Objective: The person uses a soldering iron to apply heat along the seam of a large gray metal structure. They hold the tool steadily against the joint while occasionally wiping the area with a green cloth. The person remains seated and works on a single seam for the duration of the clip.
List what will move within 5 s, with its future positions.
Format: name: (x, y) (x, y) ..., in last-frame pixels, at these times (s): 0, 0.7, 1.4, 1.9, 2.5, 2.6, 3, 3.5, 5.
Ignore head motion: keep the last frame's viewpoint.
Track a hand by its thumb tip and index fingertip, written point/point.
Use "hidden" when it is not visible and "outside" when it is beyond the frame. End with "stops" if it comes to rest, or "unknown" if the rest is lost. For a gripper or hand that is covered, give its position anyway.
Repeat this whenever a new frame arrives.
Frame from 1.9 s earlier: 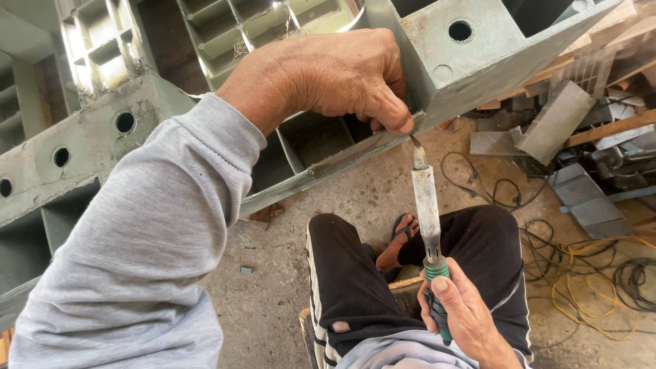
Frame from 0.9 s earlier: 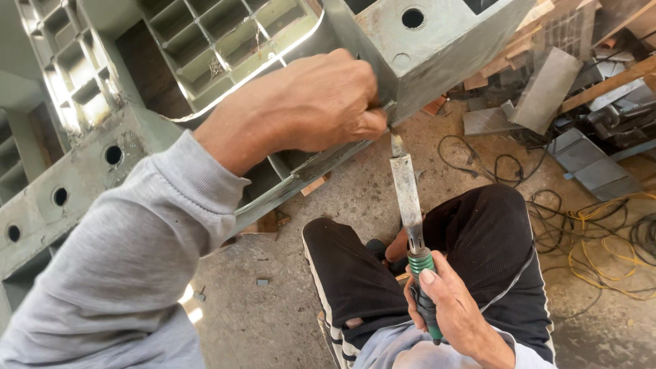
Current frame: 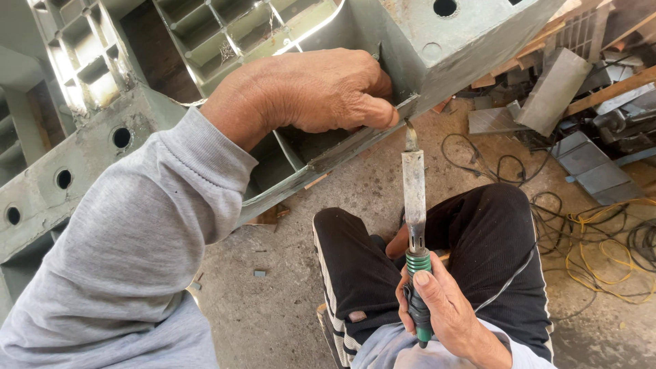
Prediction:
soldering iron with green handle: (416, 232) (416, 232) (430, 234) (430, 233) (444, 241) (444, 241) (443, 243) (439, 242) (450, 240)
left hand: (387, 116)/(355, 119) (392, 124)/(378, 111) (397, 121)/(377, 105) (393, 124)/(375, 113) (389, 124)/(378, 123) (389, 125)/(380, 125) (392, 124)/(382, 123) (394, 128)/(383, 119) (393, 123)/(384, 116)
right hand: (423, 270)/(404, 276) (423, 271)/(404, 277) (440, 272)/(423, 274) (440, 269)/(423, 273) (463, 278)/(437, 287) (461, 278)/(436, 287) (459, 278)/(435, 287) (454, 279)/(432, 288) (460, 284)/(450, 281)

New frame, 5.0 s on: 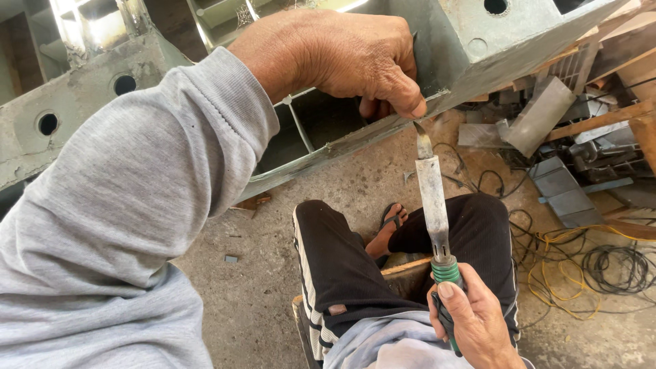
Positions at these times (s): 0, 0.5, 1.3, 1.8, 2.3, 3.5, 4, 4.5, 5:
soldering iron with green handle: (440, 240) (445, 237) (450, 246) (444, 245) (439, 242) (444, 247) (439, 244) (426, 242) (390, 240)
right hand: (446, 284)/(435, 280) (456, 279)/(440, 279) (463, 285)/(441, 289) (456, 284)/(433, 285) (450, 284)/(430, 291) (451, 289)/(436, 285) (448, 286)/(434, 286) (434, 283)/(420, 286) (392, 282)/(371, 277)

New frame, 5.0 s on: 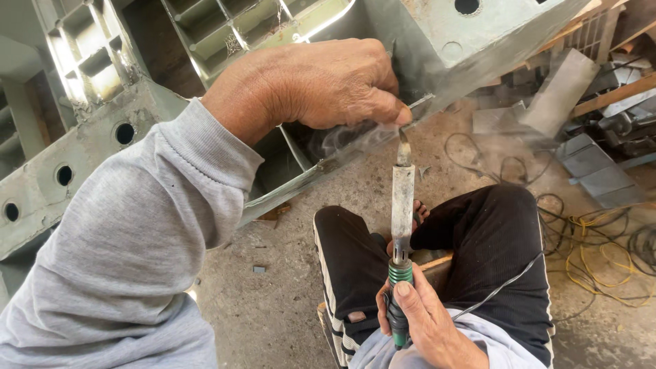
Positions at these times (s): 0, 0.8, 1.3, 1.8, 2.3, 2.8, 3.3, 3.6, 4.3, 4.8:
soldering iron with green handle: (401, 240) (396, 245) (398, 244) (398, 244) (399, 243) (423, 243) (435, 243) (436, 240) (443, 243) (442, 242)
right hand: (406, 283)/(386, 278) (401, 286)/(381, 293) (400, 284)/(376, 267) (402, 286)/(384, 297) (403, 284)/(384, 296) (430, 283)/(415, 290) (445, 283)/(434, 289) (446, 279)/(434, 286) (462, 276)/(443, 302) (464, 281)/(443, 303)

